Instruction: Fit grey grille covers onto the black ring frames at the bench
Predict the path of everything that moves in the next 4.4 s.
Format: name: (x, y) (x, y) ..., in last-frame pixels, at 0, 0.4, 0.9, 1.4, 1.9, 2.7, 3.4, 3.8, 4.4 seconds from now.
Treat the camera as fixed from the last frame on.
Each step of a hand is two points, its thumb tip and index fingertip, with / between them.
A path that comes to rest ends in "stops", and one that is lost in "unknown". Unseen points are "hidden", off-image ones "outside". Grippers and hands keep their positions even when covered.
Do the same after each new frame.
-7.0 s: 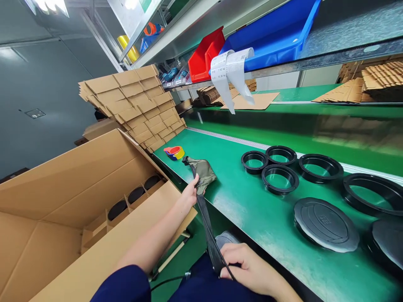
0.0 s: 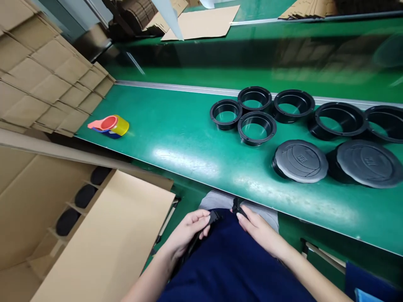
olive pouch with black buckle strap: (211, 220) (209, 208) (218, 213) (221, 219) (220, 221) (221, 221) (226, 235) (231, 229) (235, 227)
left hand: (211, 217)/(210, 225) (208, 208)/(210, 213) (212, 211)/(214, 211) (218, 217)/(221, 217) (220, 214)/(224, 219) (217, 215)/(217, 216) (215, 225)/(216, 229) (226, 225)/(222, 231) (232, 216)/(230, 222)
right hand: (237, 214)/(231, 216) (223, 221)/(218, 212) (229, 208)/(228, 207) (227, 213)/(226, 214) (223, 214)/(227, 216) (235, 239)/(233, 227) (259, 227)/(262, 237) (245, 216)/(242, 228) (245, 237)/(243, 231)

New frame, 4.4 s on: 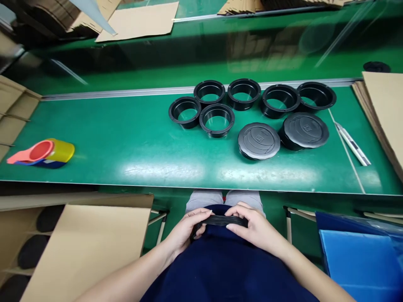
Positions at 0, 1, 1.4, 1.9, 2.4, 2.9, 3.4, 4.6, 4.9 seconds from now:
olive pouch with black buckle strap: (219, 221) (235, 225) (236, 222) (236, 221) (239, 222) (232, 223) (231, 225) (213, 221) (215, 223)
left hand: (213, 211)/(214, 218) (236, 228)/(231, 224) (233, 218)/(224, 220) (235, 216)/(228, 219) (238, 225)/(227, 223) (231, 214)/(226, 224) (224, 206)/(223, 207) (213, 235)/(210, 223) (213, 237)/(210, 222)
right hand: (229, 226)/(227, 221) (243, 233)/(242, 221) (245, 235)/(246, 225) (245, 230)/(244, 218) (242, 229)/(242, 217) (242, 230)/(240, 222) (252, 242)/(248, 235) (212, 227)/(220, 222) (219, 235)/(229, 229)

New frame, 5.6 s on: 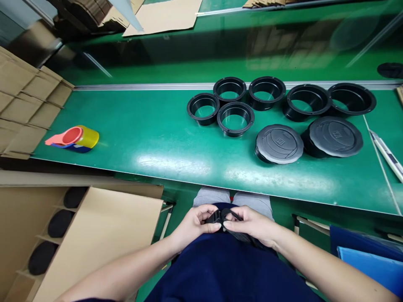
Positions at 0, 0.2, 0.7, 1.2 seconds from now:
right hand: (223, 226)/(232, 225) (224, 228)/(231, 228) (231, 233)/(238, 228) (222, 225)/(227, 226)

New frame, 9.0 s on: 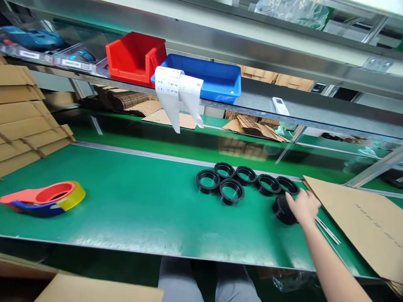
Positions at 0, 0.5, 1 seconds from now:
round vent with grey grille cover: (286, 208) (236, 240) outside

